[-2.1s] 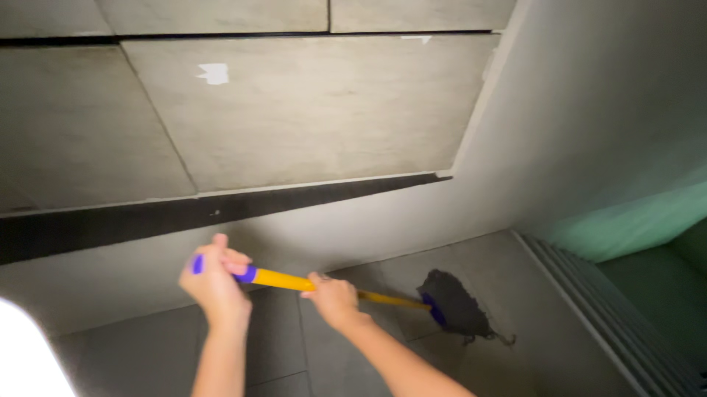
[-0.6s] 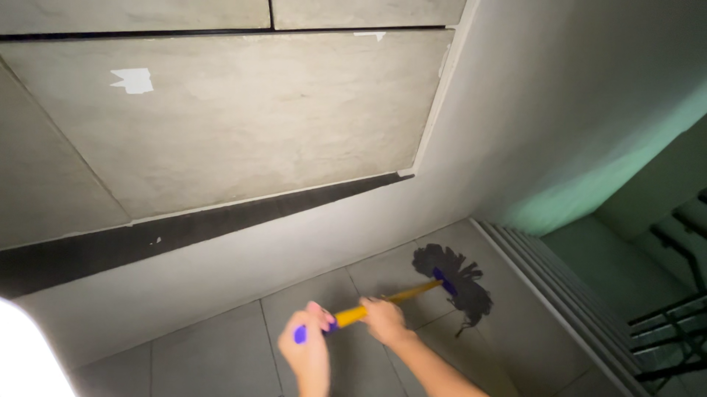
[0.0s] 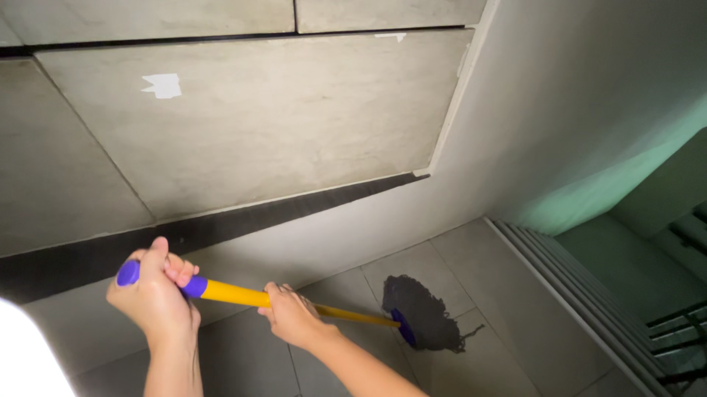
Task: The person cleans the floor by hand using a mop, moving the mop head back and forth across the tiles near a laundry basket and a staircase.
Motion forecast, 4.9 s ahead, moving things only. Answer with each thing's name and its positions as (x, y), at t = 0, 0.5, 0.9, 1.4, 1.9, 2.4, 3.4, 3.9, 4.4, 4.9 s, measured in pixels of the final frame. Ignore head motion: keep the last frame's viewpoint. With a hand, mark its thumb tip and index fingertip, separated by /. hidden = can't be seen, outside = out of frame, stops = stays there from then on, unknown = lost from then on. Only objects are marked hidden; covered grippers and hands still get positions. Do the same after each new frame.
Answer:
string mop with yellow handle: (329, 311) (419, 285) (468, 288) (414, 310) (357, 336) (453, 332) (422, 358) (367, 372) (478, 361) (532, 356)
left hand: (161, 238)/(159, 266) (309, 249)/(318, 269) (399, 294)/(407, 308) (307, 308)/(315, 324) (178, 269)/(183, 295) (325, 296)/(336, 319) (274, 350)/(283, 375) (174, 341)/(176, 371) (362, 375)/(370, 370) (468, 381)/(478, 388)
right hand: (261, 310)/(271, 301) (363, 291)/(366, 280) (430, 312)/(430, 299) (359, 328)/(366, 314) (272, 336)/(290, 322) (377, 335)/(385, 318) (342, 375)/(354, 355) (277, 383)/(293, 365) (417, 375)/(420, 360) (479, 372)/(479, 357)

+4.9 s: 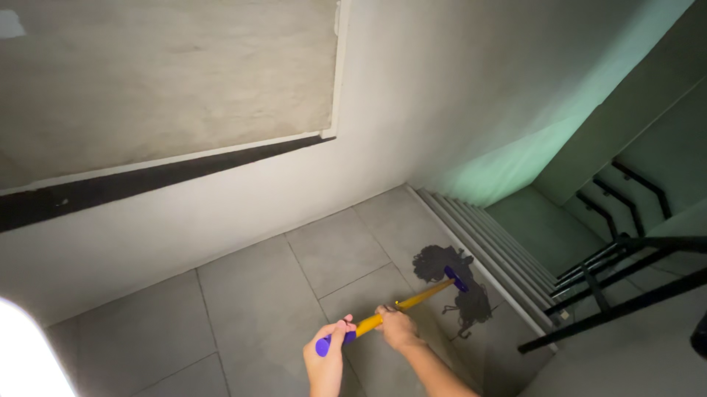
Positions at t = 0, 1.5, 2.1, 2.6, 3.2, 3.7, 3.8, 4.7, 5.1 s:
string mop with yellow handle: (413, 301) (381, 327) (425, 322) (314, 365) (324, 389) (455, 358) (473, 348) outside outside
left hand: (340, 324)/(349, 330) (237, 307)/(247, 308) (355, 330)/(365, 332) (124, 333)/(139, 333) (81, 352)/(90, 371) (363, 368)/(371, 371) (412, 367)/(422, 372) outside outside
right hand: (376, 325)/(377, 312) (310, 339)/(319, 319) (387, 335)/(394, 322) (241, 360)/(264, 345) (225, 390)/(247, 356) (398, 366)/(405, 350) (429, 357)/(432, 341) outside/(271, 391) outside

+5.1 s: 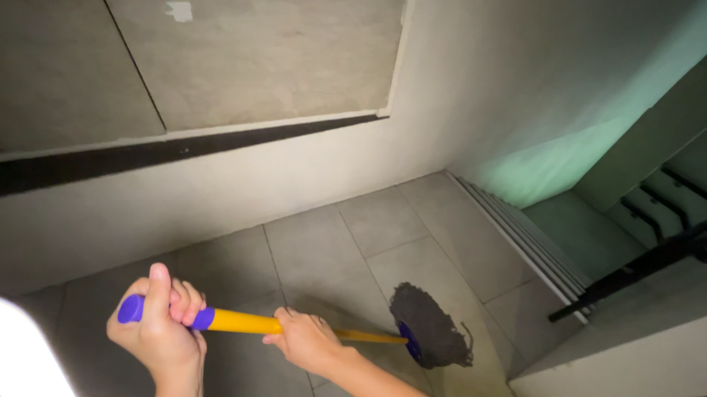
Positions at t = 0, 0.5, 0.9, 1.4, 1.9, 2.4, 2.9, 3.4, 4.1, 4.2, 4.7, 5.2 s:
string mop with yellow handle: (347, 335) (457, 336) (518, 340) (470, 339) (386, 373) (468, 350) (486, 341) (353, 339) (277, 360) (304, 350) (409, 318) (345, 298)
left hand: (158, 266)/(170, 306) (336, 294)/(342, 326) (457, 353)/(465, 371) (381, 339)/(387, 355) (199, 330)/(204, 363) (352, 350)/(362, 369) (408, 340)/(416, 363) (180, 309)/(185, 325) (24, 357)/outside (89, 368)/(108, 396) (353, 347)/(360, 360) (202, 292)/(208, 301)
right hand: (265, 340)/(281, 324) (382, 337)/(390, 324) (474, 360)/(473, 343) (417, 351)/(422, 336) (300, 376)/(315, 356) (406, 365)/(410, 349) (435, 353)/(441, 339) (281, 344)/(295, 327) (190, 385)/(212, 365) (231, 376)/(248, 358) (387, 343)/(391, 330) (292, 313)/(295, 294)

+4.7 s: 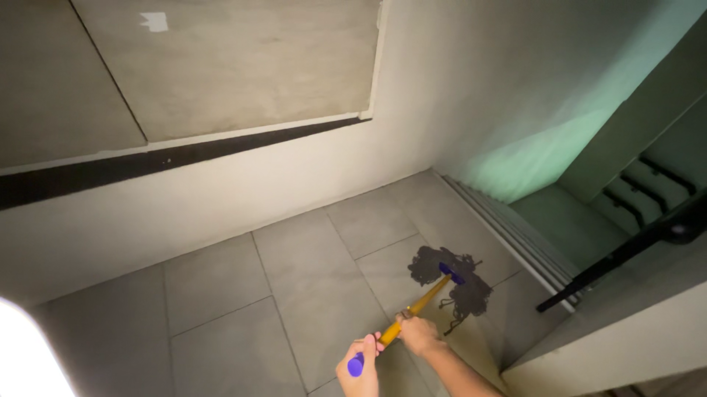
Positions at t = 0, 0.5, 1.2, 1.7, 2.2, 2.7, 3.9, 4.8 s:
string mop with yellow handle: (418, 307) (357, 290) (233, 311) (311, 283) (358, 267) (230, 270) (320, 249) (159, 233)
left hand: (368, 337)/(376, 349) (222, 292)/(229, 301) outside (180, 287)/(190, 305) (285, 274)/(296, 280) (41, 238)/(50, 247) (243, 269)/(249, 276) outside
right hand: (398, 334)/(400, 321) (304, 311)/(305, 293) (157, 336)/(166, 321) (271, 309)/(272, 296) (339, 293)/(337, 280) (189, 289)/(197, 276) (307, 280)/(309, 269) (117, 251)/(135, 243)

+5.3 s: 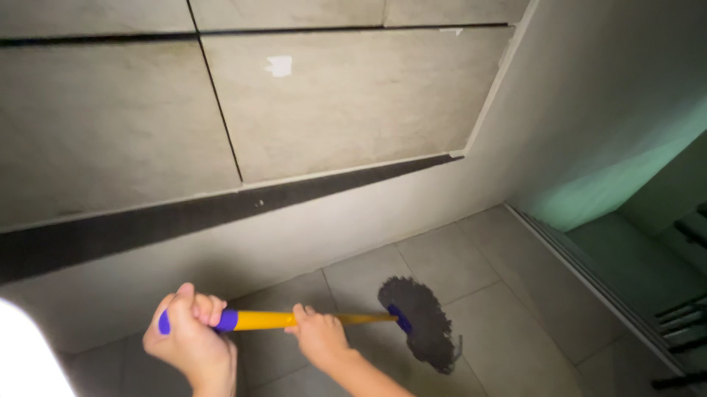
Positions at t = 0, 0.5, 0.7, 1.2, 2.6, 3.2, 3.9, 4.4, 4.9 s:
string mop with yellow handle: (349, 319) (422, 290) (424, 286) (342, 282) (368, 257) (382, 256) (224, 267) (310, 259) (391, 253)
left hand: (186, 290)/(195, 311) (356, 305)/(366, 317) (362, 296)/(376, 309) (202, 237)/(215, 254) (267, 264)/(284, 276) (304, 251)/(318, 264) outside/(5, 238) (157, 248)/(176, 275) (325, 256)/(335, 269)
right hand: (286, 329)/(301, 317) (393, 312)/(394, 299) (396, 311)/(401, 292) (285, 288)/(301, 275) (329, 286)/(335, 274) (354, 284)/(370, 264) (156, 286)/(180, 272) (264, 289)/(271, 275) (369, 288)/(376, 265)

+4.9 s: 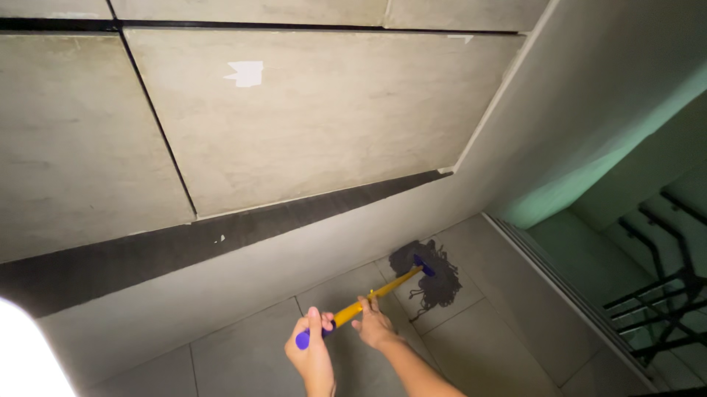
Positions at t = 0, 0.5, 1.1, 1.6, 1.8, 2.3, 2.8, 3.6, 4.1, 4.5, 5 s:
string mop with yellow handle: (382, 291) (296, 304) (160, 347) (291, 314) (340, 302) (344, 305) (151, 372) (167, 367) (329, 310) (296, 326) (67, 390)
left hand: (310, 310)/(323, 327) (134, 281)/(148, 302) outside (94, 302)/(95, 328) (217, 306)/(227, 320) (230, 306)/(244, 331) outside outside (232, 341)/(242, 351) (153, 354)/(169, 373) outside
right hand: (356, 324)/(362, 296) (260, 318)/(256, 288) (86, 359)/(84, 342) (238, 324)/(237, 312) (303, 317)/(300, 303) (307, 319)/(311, 303) (62, 393)/(96, 366) (83, 391)/(108, 363) (306, 331)/(307, 317) (267, 342)/(267, 328) outside/(27, 381)

